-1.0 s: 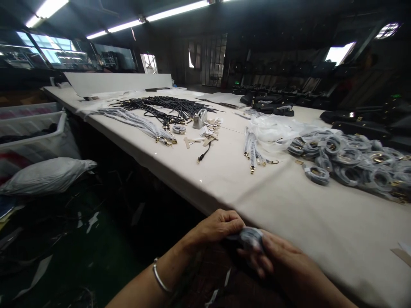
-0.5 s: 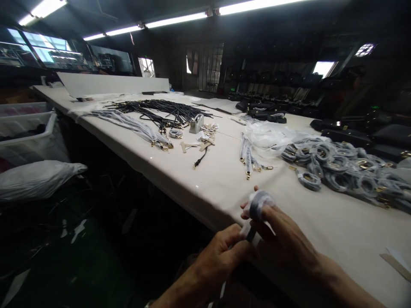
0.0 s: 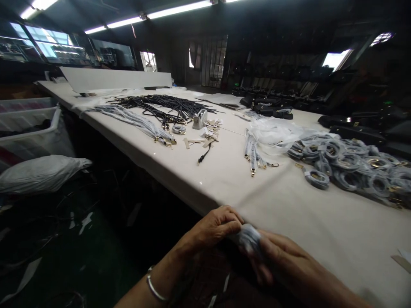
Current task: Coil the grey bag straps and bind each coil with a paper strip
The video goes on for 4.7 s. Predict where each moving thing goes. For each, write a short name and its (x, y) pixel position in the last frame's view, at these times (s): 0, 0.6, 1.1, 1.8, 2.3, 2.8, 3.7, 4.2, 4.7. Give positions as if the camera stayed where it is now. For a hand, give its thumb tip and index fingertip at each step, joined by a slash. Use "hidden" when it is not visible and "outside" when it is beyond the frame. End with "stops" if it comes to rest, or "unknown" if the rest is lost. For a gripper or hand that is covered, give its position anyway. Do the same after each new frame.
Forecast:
grey bag strap with gold clasps: (249, 239) (246, 200) (250, 251) (271, 220) (293, 183) (266, 215) (292, 221) (288, 219) (286, 218)
left hand: (243, 225)/(240, 233) (243, 242)/(243, 243) (244, 243)/(238, 244) (240, 217)/(243, 207) (265, 233)/(274, 244) (259, 241)/(256, 231) (278, 229)/(289, 220) (285, 234)/(279, 225) (282, 233)/(287, 228)
right hand: (258, 239)/(253, 265) (241, 217)/(243, 221) (253, 261)/(253, 280) (291, 202)/(289, 222) (294, 190)/(282, 180) (260, 234)/(267, 238) (293, 241)/(291, 241) (300, 240)/(289, 229) (300, 240)/(292, 235)

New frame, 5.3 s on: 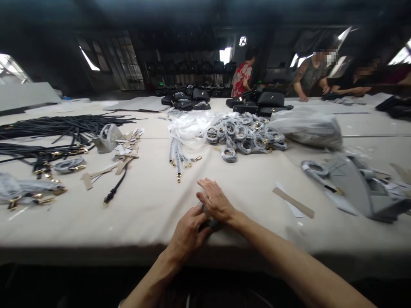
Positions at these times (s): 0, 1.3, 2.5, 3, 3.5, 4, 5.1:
grey bag strap with gold clasps: (211, 217) (197, 215) (215, 231) (211, 233) (217, 231) (219, 230) (218, 225)
brown and white paper strip: hidden (261, 200) (204, 231) (218, 247) (215, 249) (220, 242) (223, 229)
left hand: (211, 227)/(214, 225) (189, 224)/(189, 221) (213, 254)/(208, 235) (208, 249)/(205, 240) (220, 247)/(213, 244) (215, 255)/(224, 247) (217, 250)/(226, 247)
right hand: (200, 192)/(199, 182) (271, 214)/(266, 208) (215, 242)/(208, 236) (236, 264)/(224, 243) (227, 255)/(217, 261) (231, 246)/(223, 252) (232, 242)/(227, 245)

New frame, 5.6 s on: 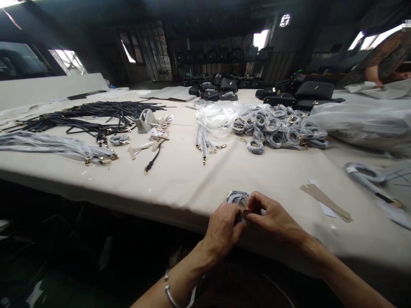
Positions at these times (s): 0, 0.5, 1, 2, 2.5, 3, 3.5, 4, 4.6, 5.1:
grey bag strap with gold clasps: (238, 204) (240, 206) (239, 207) (237, 203) (238, 202) (239, 198) (237, 195) (228, 183) (222, 181) (226, 184)
brown and white paper strip: (243, 208) (242, 204) (242, 209) (239, 206) (238, 204) (244, 206) (242, 212) (254, 203) (228, 195) (233, 200)
left hand: (240, 223)/(241, 217) (233, 223)/(238, 217) (234, 224)/(239, 217) (223, 210)/(236, 215) (222, 207)/(237, 212) (233, 212)/(240, 208) (231, 209)/(234, 206) (223, 196)/(216, 193) (217, 192)/(208, 188) (221, 196)/(215, 192)
right hand: (246, 213)/(248, 210) (261, 213)/(260, 213) (254, 224)/(251, 221) (244, 214)/(241, 214) (245, 211)/(240, 212) (251, 209)/(251, 202) (247, 217)/(242, 220) (260, 218)/(263, 223) (235, 207)/(234, 209) (242, 212)/(238, 216)

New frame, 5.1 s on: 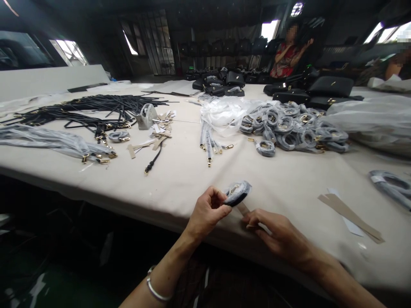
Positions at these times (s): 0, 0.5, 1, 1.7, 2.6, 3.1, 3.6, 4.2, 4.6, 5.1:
grey bag strap with gold clasps: (237, 193) (236, 199) (233, 196) (234, 202) (239, 202) (233, 199) (233, 196) (248, 211) (255, 220) (254, 220)
brown and white paper strip: (244, 210) (246, 215) (248, 202) (229, 200) (240, 216) (237, 203) (237, 198) hidden hidden hidden
left hand: (232, 207)/(224, 201) (230, 216)/(235, 219) (227, 214)/(217, 212) (230, 216)/(219, 205) (230, 218)/(239, 210) (230, 220)/(246, 217) (235, 213)/(236, 205) (246, 226)/(251, 226) (252, 238)/(258, 234) (257, 229)/(256, 229)
right hand: (255, 226)/(251, 231) (261, 228)/(258, 228) (257, 201)/(260, 202) (233, 201)/(231, 202) (250, 233)/(241, 225) (250, 217)/(241, 209) (237, 214)/(231, 211) (258, 228)/(253, 225) (269, 232)/(260, 232) (268, 226)/(261, 229)

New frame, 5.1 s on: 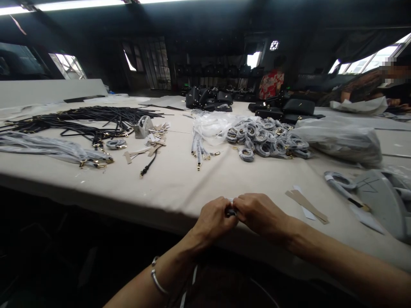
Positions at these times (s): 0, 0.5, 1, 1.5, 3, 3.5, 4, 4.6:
grey bag strap with gold clasps: (231, 209) (233, 185) (232, 192) (233, 200) (264, 207) (271, 205) (279, 203) (251, 201)
brown and white paper strip: hidden (223, 177) (235, 191) (233, 198) (254, 203) (262, 203) (270, 204) (254, 210)
left hand: (233, 215)/(233, 216) (231, 188)/(226, 192) (234, 204)/(238, 202) (233, 208)/(234, 207) (261, 204)/(254, 208) unknown
right hand: (242, 213)/(237, 216) (245, 229)/(240, 239) (240, 197)/(236, 195) (241, 199)/(237, 204) unknown

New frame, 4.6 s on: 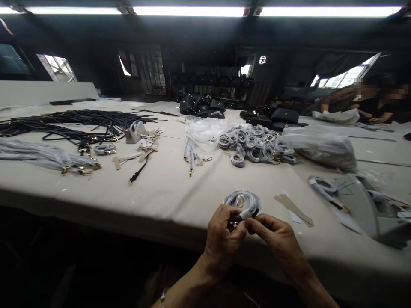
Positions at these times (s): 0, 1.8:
grey bag strap with gold clasps: (242, 206) (265, 118)
left hand: (242, 221)/(244, 217) (215, 191)/(219, 189)
right hand: (248, 220)/(250, 228) (265, 123)/(262, 133)

